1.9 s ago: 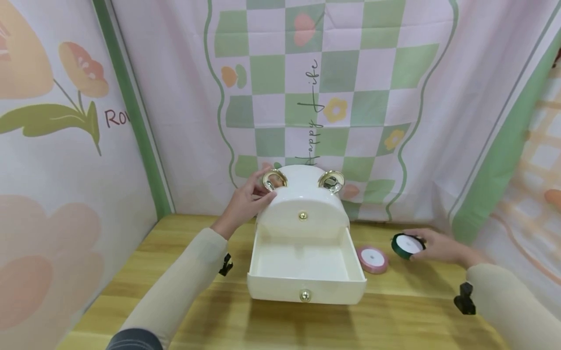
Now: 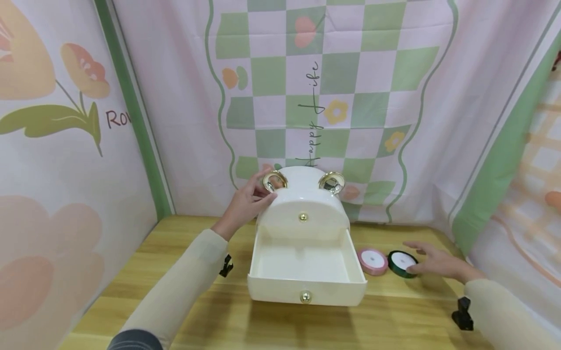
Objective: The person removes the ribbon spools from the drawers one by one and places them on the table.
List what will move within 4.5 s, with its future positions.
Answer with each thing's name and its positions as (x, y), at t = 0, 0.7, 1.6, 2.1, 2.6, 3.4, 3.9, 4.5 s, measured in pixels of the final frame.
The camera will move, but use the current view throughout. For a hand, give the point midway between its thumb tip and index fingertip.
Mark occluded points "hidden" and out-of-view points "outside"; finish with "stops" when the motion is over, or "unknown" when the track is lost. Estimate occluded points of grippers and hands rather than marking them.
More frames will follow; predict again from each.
right hand: (416, 256) (407, 235) (379, 237) (357, 248) (337, 268) (318, 300) (314, 301) (314, 294)

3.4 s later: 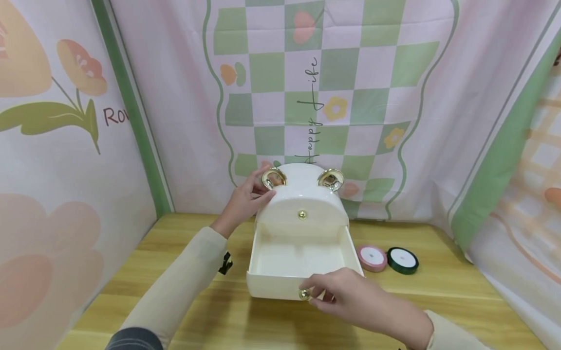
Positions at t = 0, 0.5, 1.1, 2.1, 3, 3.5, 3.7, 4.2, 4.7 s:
white rectangular drawer with gold knob: (304, 268) (304, 268) (305, 263) (304, 251) (302, 240) stops
right hand: (317, 298) (313, 298) (313, 291) (314, 269) (310, 246) (309, 240) (308, 240) (309, 243) (307, 256)

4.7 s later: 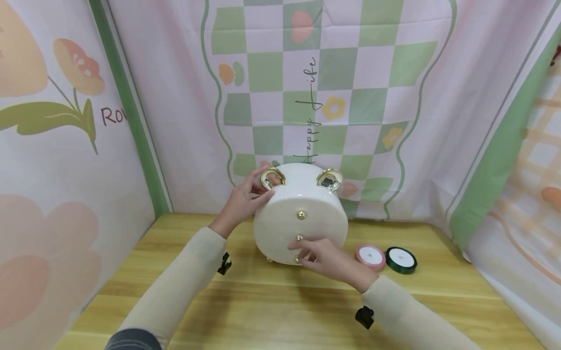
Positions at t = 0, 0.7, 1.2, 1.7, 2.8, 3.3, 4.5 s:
white curved drawer with gold knob: (295, 258) (298, 256) (297, 257) (298, 256) (298, 264) (300, 271) (301, 281)
right hand: (306, 255) (308, 262) (307, 261) (306, 260) (307, 278) (308, 291) (310, 312)

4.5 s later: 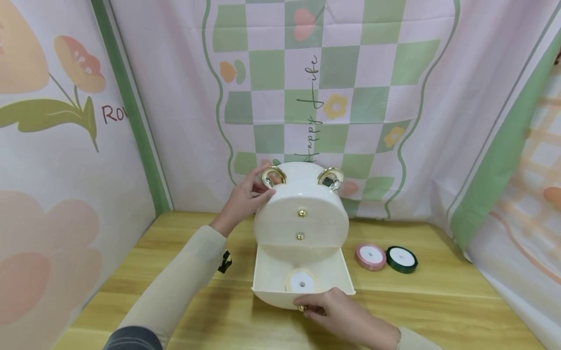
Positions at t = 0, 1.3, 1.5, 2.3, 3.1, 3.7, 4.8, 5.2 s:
cream ribbon spool: (302, 282) (302, 282) (302, 282) (300, 283) (300, 284) (304, 279) (338, 261) (358, 262)
right hand: (310, 311) (312, 275) (310, 275) (314, 282) (312, 285) (316, 279) (350, 263) (367, 263)

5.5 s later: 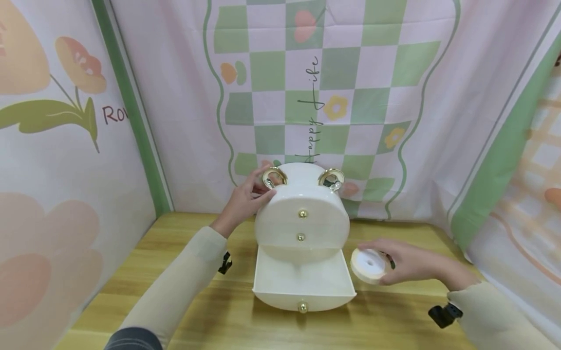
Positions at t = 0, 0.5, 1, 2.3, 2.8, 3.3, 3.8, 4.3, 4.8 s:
cream ribbon spool: (369, 265) (382, 275) (385, 287) stops
right hand: (379, 264) (393, 273) (394, 285) (393, 286) (385, 275) (368, 274) (346, 288) (328, 303) (316, 314)

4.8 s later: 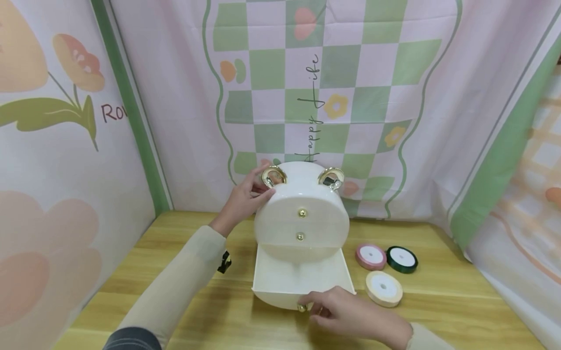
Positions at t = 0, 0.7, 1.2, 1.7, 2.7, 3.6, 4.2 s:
white curved drawer with gold knob: (302, 280) (302, 280) (303, 278) (304, 276) (302, 266) (300, 257) (299, 255)
right hand: (315, 313) (312, 310) (312, 308) (313, 304) (310, 283) (306, 263) (306, 259)

